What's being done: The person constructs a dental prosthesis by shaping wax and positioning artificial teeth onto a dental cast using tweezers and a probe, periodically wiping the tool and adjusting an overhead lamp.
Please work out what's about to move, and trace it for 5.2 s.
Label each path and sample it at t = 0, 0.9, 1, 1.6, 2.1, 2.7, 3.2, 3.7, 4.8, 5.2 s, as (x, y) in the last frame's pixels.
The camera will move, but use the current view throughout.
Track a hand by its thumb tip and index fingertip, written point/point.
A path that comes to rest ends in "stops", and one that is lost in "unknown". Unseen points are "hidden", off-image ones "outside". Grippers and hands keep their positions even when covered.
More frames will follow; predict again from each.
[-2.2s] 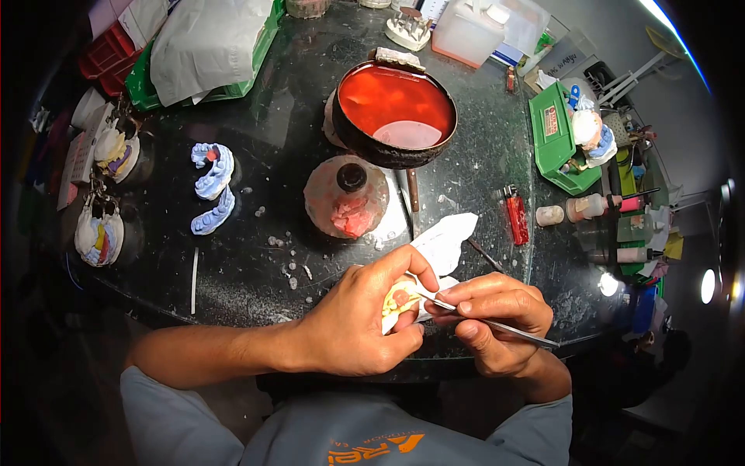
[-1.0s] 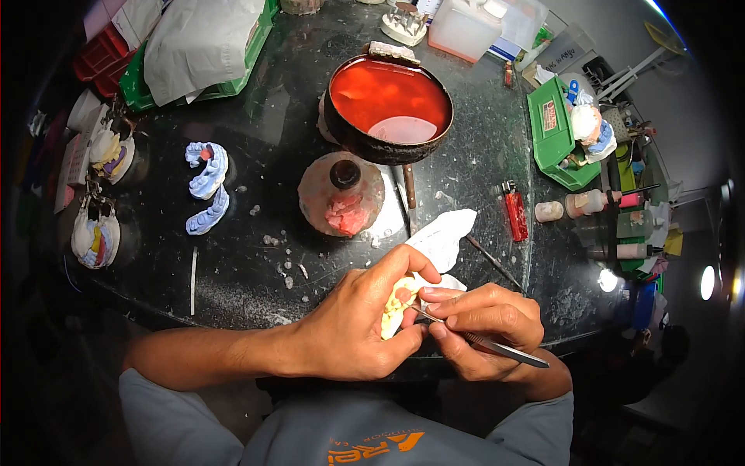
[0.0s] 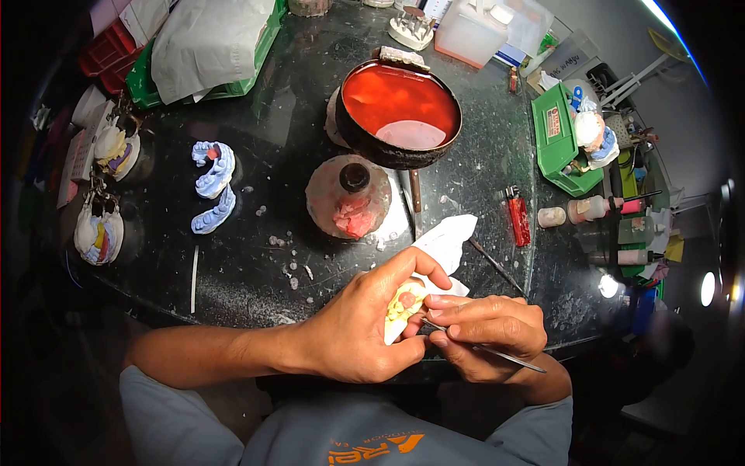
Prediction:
yellow dental cast: (403, 309) (420, 295) (422, 295) (415, 297) (415, 298) (418, 292) (418, 302) (407, 310) stops
steel scalpel: (482, 346) (508, 314) (502, 316) (497, 345) (495, 347) (499, 333) (498, 346) (484, 363) stops
left hand: (422, 341)/(443, 289) (428, 332)/(446, 262) (430, 330)/(445, 265) (429, 323)/(427, 279) (429, 322)/(425, 281) (431, 326)/(438, 261) (430, 326)/(437, 276) (430, 332)/(418, 302) (435, 331)/(424, 291) (437, 335)/(427, 297)
right hand: (427, 339)/(446, 324) (460, 304)/(477, 290) (454, 309)/(473, 293) (442, 332)/(462, 314) (441, 331)/(457, 314) (448, 329)/(466, 301) (439, 334)/(464, 316) (427, 346)/(449, 341) (429, 351)/(447, 351) (427, 353)/(448, 355)

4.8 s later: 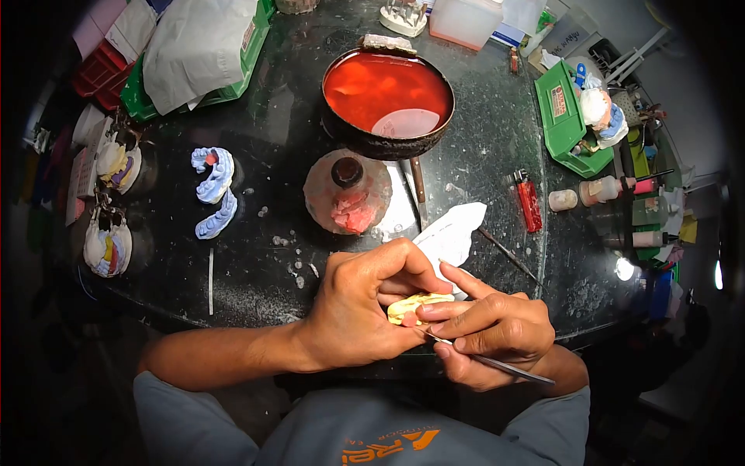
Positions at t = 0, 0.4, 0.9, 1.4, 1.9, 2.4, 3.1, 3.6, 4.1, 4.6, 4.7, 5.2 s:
yellow dental cast: (412, 309) (412, 311) (413, 313) (413, 313) (411, 316) (412, 315) (412, 313) (412, 312) (411, 312) (415, 312) (419, 309) (425, 319)
steel scalpel: (489, 361) (489, 362) (489, 362) (489, 363) (487, 364) (486, 365) (492, 361) (488, 360) (486, 360) (497, 347) (503, 340) (552, 341)
left hand: (443, 326)/(430, 285) (445, 330)/(434, 291) (448, 331)/(433, 293) (447, 330)/(433, 292) (444, 335)/(433, 293) (443, 336)/(431, 293) (439, 339)/(429, 292) (441, 338)/(429, 291) (443, 335)/(428, 292) (441, 331)/(431, 286) (443, 331)/(434, 279) (449, 341)/(439, 298)
right hand: (436, 348)/(455, 347) (435, 349)/(456, 351) (435, 351)/(457, 350) (436, 352)/(456, 352) (435, 353)/(456, 351) (435, 352)/(456, 351) (437, 352)/(456, 347) (432, 350)/(449, 345) (430, 350)/(447, 343) (447, 333)/(471, 331) (459, 320)/(484, 320) (519, 283)/(493, 271)

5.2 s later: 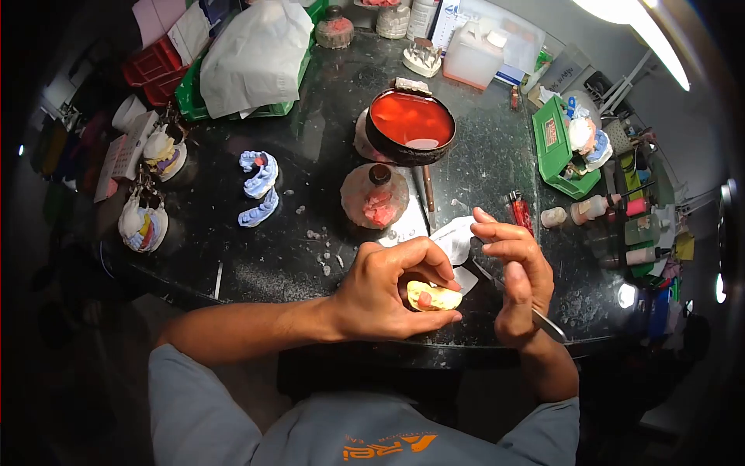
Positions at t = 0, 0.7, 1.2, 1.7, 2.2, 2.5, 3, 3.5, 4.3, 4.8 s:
yellow dental cast: (432, 297) (440, 301) (432, 319) (431, 334) hidden hidden hidden hidden hidden hidden
steel scalpel: (539, 315) (522, 256) hidden hidden hidden hidden hidden hidden hidden (557, 207)
black pan of red wax: (410, 126) (410, 126) (410, 126) (410, 126) (410, 126) (414, 125) (420, 103) (426, 81) stops
small off-white burner cap: (553, 217) (553, 217) (553, 217) (553, 217) (553, 217) (553, 217) (553, 217) (552, 217) (551, 218) (512, 186)
left hand: (452, 319)/(444, 278) (449, 315)/(451, 292) (437, 330)/(447, 317) (434, 341)/(442, 336) (428, 338)/(429, 329) (425, 334)/(429, 323) (423, 336)/(431, 325) (424, 333)/(426, 324) (424, 343)/(430, 333) (422, 342)/(435, 331)
right hand: (507, 266)/(486, 258) (512, 231)/(502, 226) (534, 217)/(536, 223) (554, 203)/(566, 203) (457, 189)/(475, 173) (401, 165)/(414, 111) (395, 143)/(419, 106) (404, 127)/(422, 84) (552, 207)/(565, 205) (519, 195)/(538, 173)

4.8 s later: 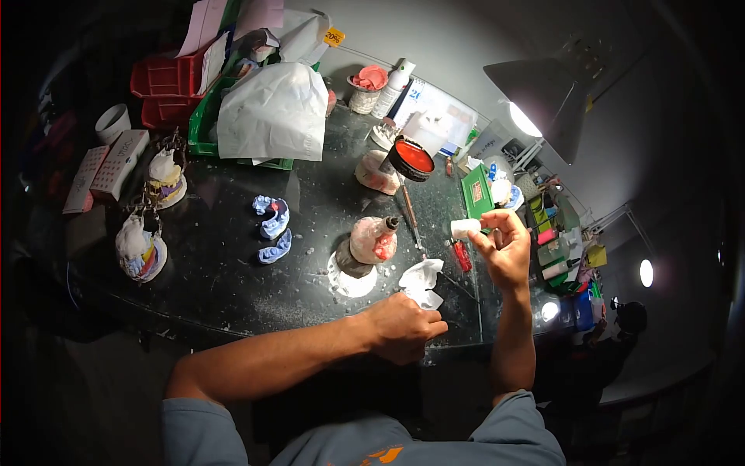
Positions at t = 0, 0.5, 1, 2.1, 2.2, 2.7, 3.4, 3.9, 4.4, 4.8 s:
yellow dental cast: hidden hidden hidden hidden hidden hidden hidden (424, 293) (416, 288) (407, 285)
steel scalpel: (494, 236) (473, 227) hidden hidden hidden hidden (412, 226) (489, 256) (478, 253) (461, 260)
wax-stained glass spirit burner: (374, 240) (374, 240) (374, 240) (374, 217) stops
small off-white burner cap: (464, 228) (428, 210) (401, 268) (397, 262) (397, 262) (402, 265) (388, 199) stops
left hand: (416, 343)/(425, 331) (421, 343)/(432, 330) (417, 347)/(423, 334) (415, 348)/(422, 334) (415, 348)/(422, 333) (416, 345)/(421, 335) (416, 345)/(422, 333) (440, 304)/(430, 285) (427, 299)/(421, 278) (420, 292)/(420, 270)
right hand: (470, 233)/(481, 219) (435, 221)/(445, 203) (409, 274)/(410, 258) (373, 244)/(393, 207) (374, 246)/(392, 207) (392, 267)/(412, 246) (395, 203)/(403, 189) (528, 255)/(479, 236) (464, 248)/(469, 238) (442, 262)/(445, 245)

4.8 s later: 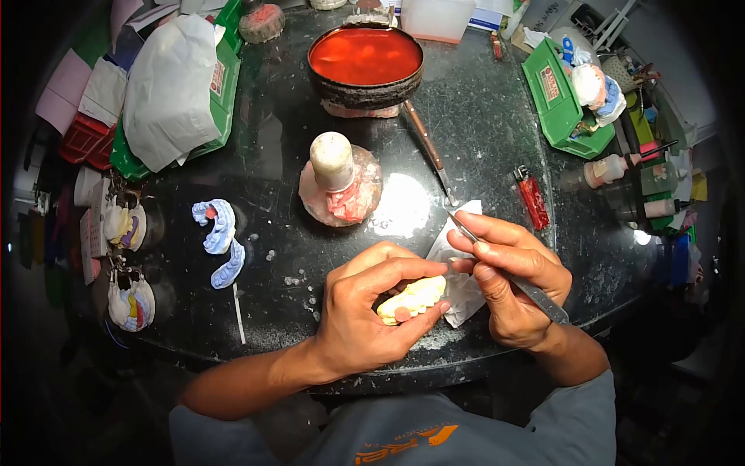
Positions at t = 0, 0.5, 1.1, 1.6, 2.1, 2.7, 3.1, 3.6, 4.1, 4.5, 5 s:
yellow dental cast: (411, 301) (400, 296) (398, 293) (403, 297) (406, 297) (395, 296) (395, 295) (404, 300) stops
steel scalpel: (510, 273) (521, 265) (497, 315) (492, 340) (481, 354) (524, 310) (528, 307) (482, 356) (484, 364) stops
left hand: (439, 307)/(435, 273) (432, 300)/(420, 265) (423, 294)/(413, 239) (419, 296)/(431, 267) (417, 304)/(431, 270) (438, 301)/(426, 267) (428, 294)/(423, 269) (414, 303)/(435, 267) (420, 310)/(442, 266) stops
right hand: (472, 268)/(474, 243) (500, 262)/(487, 239) (461, 304)/(444, 292) (444, 322)/(453, 316) (432, 335)/(449, 336) (473, 300)/(489, 300) (478, 297)/(495, 294) (432, 348)/(445, 337) stops

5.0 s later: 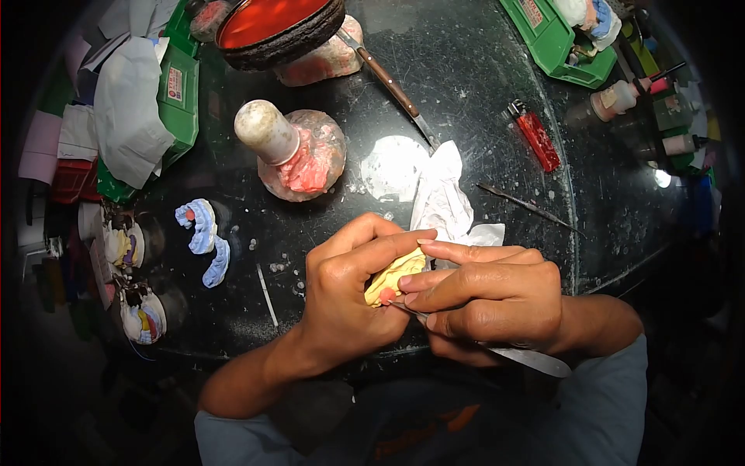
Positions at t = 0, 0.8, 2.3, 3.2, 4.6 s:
left hand: (412, 281)/(429, 232) (418, 282)/(422, 240) (427, 299)/(411, 270) stops

